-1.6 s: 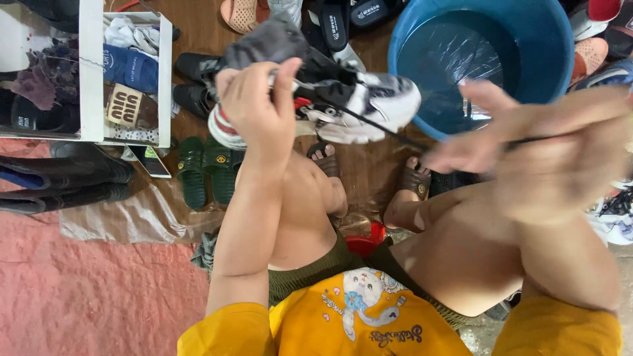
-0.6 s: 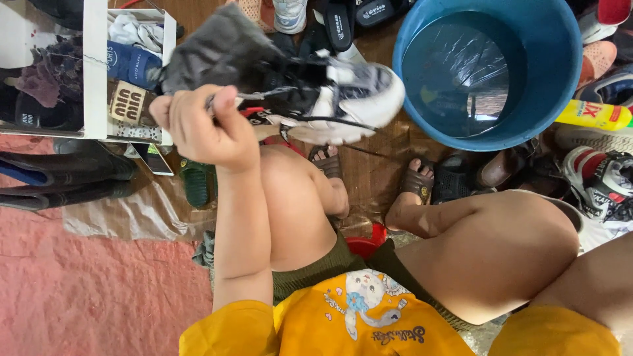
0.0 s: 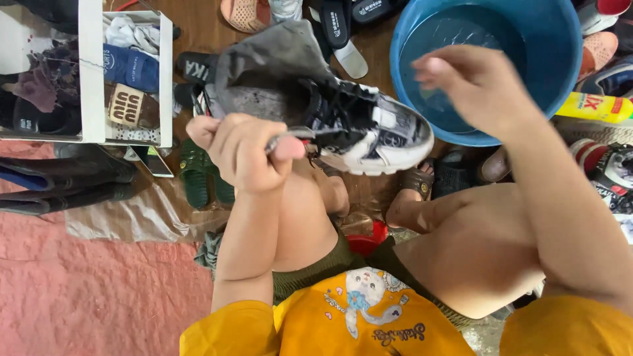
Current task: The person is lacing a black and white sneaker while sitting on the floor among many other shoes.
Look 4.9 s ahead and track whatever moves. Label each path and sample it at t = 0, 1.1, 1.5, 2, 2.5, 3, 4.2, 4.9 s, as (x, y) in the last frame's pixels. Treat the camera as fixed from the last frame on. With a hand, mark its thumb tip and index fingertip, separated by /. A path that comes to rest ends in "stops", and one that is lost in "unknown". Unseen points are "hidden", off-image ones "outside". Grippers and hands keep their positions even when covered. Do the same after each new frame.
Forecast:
black and white high-top sneaker: (315, 114) (337, 133) (333, 133) (339, 127) (377, 112) (389, 119) (388, 88) (387, 84)
black shoelace: (336, 111) (419, 65) (426, 83) (378, 125) (396, 46) (407, 58) (396, 102) (382, 95)
left hand: (305, 140)/(280, 137) (349, 157)/(324, 148) (354, 141)/(325, 143) (365, 140)/(337, 143) (382, 135)/(359, 135) (392, 92)/(387, 61) (352, 68)/(351, 69) (352, 68)/(350, 66)
right hand: (431, 65)/(421, 64) (478, 2)/outside (499, 9)/(481, 12) (370, 84)/(371, 83) (406, 76)/(404, 80) (418, 89)/(414, 89) (403, 99)/(402, 101) (399, 99)/(404, 108)

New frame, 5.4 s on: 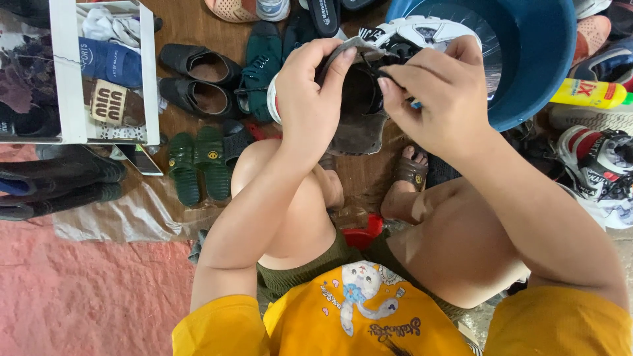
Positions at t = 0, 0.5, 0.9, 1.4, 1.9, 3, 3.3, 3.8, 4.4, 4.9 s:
black and white high-top sneaker: (376, 69) (373, 94) (373, 95) (377, 102) (387, 117) (385, 122) (384, 124) (393, 107) (408, 59) (377, 70)
black shoelace: (379, 74) (385, 66) (387, 59) (411, 100) (383, 67) (457, 52) (457, 56) (462, 27) outside (392, 5)
left hand: (351, 56)/(343, 48) (358, 65)/(357, 60) (360, 66)/(359, 61) (368, 75)/(363, 69) (385, 88)/(381, 76) (368, 106)/(365, 92) (369, 107)/(364, 94) (350, 75)/(350, 62) (318, 26)/(319, 25) (333, 28)/(336, 30)
right hand: (388, 75)/(385, 73) (376, 62)/(390, 58) (385, 66)/(381, 62) (396, 68)/(402, 81) (401, 81)/(398, 86) outside outside/(602, 3) outside outside (390, 45)/(396, 11)

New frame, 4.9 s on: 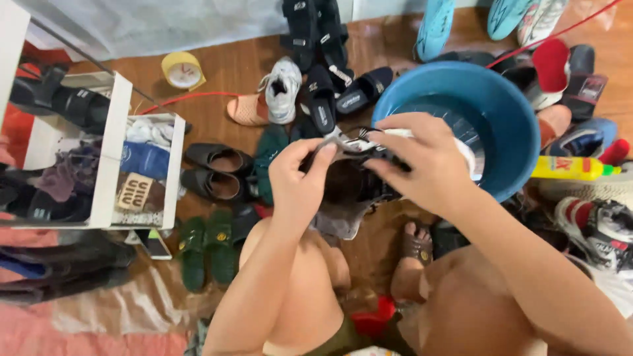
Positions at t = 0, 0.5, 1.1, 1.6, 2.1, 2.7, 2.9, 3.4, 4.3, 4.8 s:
black and white high-top sneaker: (366, 173) (356, 180) (366, 174) (361, 171) (363, 171) (355, 170) (360, 170) (362, 164) (355, 183) (371, 211)
black shoelace: (371, 133) (355, 158) (381, 155) (450, 156) (467, 146) (470, 147) (426, 162) (369, 154) (362, 211) (367, 230)
left hand: (332, 147)/(334, 149) (329, 148)/(332, 150) (328, 141)/(332, 145) (324, 144)/(322, 142) (316, 144)/(313, 139) (311, 139)/(310, 137) (316, 140)/(315, 139) (316, 133)/(318, 139) (367, 159)/(344, 173) (366, 186)/(353, 186)
right hand: (373, 157)/(373, 137) (365, 156)/(364, 156) (418, 170)/(420, 174) (592, 148)/(566, 129) outside/(630, 68) outside (509, 148)/(490, 136) (348, 216)/(344, 204) (361, 174)/(380, 183) (377, 189)/(376, 195)

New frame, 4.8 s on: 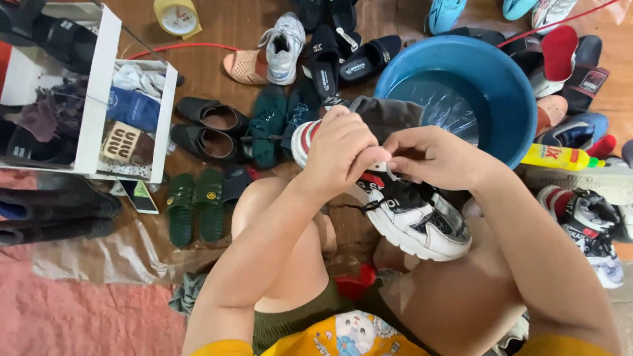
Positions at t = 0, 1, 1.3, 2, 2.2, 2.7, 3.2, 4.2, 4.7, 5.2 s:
black and white high-top sneaker: (386, 183) (386, 196) (384, 197) (382, 196) (378, 194) (370, 183) (376, 177) (401, 143) (399, 147) (391, 145)
black shoelace: (376, 203) (375, 216) (373, 216) (370, 212) (366, 211) (358, 204) (355, 194) (354, 106) (327, 99) (326, 103)
left hand: (391, 154)/(372, 154) (393, 156)/(376, 164) (391, 157)/(374, 165) (394, 155)/(374, 162) (395, 151)/(375, 159) (394, 142)/(369, 149) (374, 136)/(363, 132) (303, 91)/(300, 94) (242, 79)/(247, 82) (229, 79)/(237, 83)
right hand: (392, 161)/(390, 167) (394, 159)/(389, 168) (398, 156)/(393, 163) (396, 161)/(391, 168) (397, 160)/(397, 173) (384, 164)/(386, 172) (393, 143)/(396, 160) (420, 117)/(423, 123) (426, 112)/(428, 118) (421, 116)/(425, 124)

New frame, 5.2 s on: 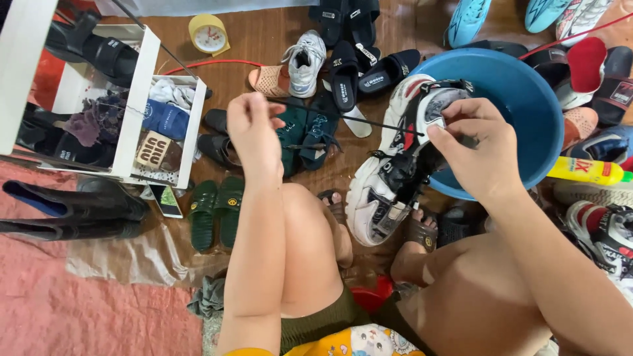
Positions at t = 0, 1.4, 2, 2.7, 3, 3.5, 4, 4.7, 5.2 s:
black and white high-top sneaker: (404, 156) (399, 195) (417, 119) (419, 102) (417, 103) (396, 92) (408, 101) (407, 94) (414, 92)
black shoelace: (341, 117) (378, 205) (409, 182) (398, 169) (427, 142) (436, 140) (454, 123) (398, 135) (401, 134)
left hand: (252, 94)/(260, 97) (398, 123)/(389, 119) (384, 92)/(379, 94) (351, 79)/(347, 83) (346, 74)/(340, 79) (330, 74)/(328, 71) (338, 81)/(336, 72) (330, 74)/(329, 71) (329, 72)/(334, 74)
right hand: (433, 129)/(437, 137) (400, 166)/(404, 165) (411, 151)/(416, 146) (416, 143)/(435, 139) (432, 142)/(435, 140) (469, 156)/(460, 149) (526, 109)/(519, 113) (414, 173)/(410, 151) (399, 159)/(397, 145)

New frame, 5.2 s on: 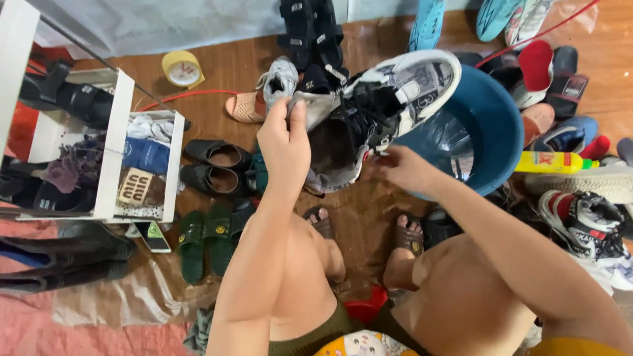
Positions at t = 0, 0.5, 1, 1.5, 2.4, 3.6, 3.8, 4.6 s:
black and white high-top sneaker: (374, 111) (375, 110) (375, 111) (361, 112) (378, 144) (387, 159) (384, 155) (386, 149)
black shoelace: (374, 148) (412, 133) (430, 131) (440, 125) (385, 136) (375, 141) (365, 142) (371, 136)
left hand: (294, 101)/(301, 102) (301, 100)/(305, 99) (302, 103)/(302, 100) (293, 100)/(297, 101) (334, 126)/(340, 130) (351, 144)/(357, 138) (345, 145)/(351, 138) (352, 143)/(357, 134)
right hand: (374, 171)/(372, 159) (446, 107)/(430, 112) (477, 115)/(499, 110) (519, 117)/(535, 116) (395, 139)/(394, 131) (373, 141)/(375, 135) (367, 145)/(375, 142) (371, 138)/(388, 142)

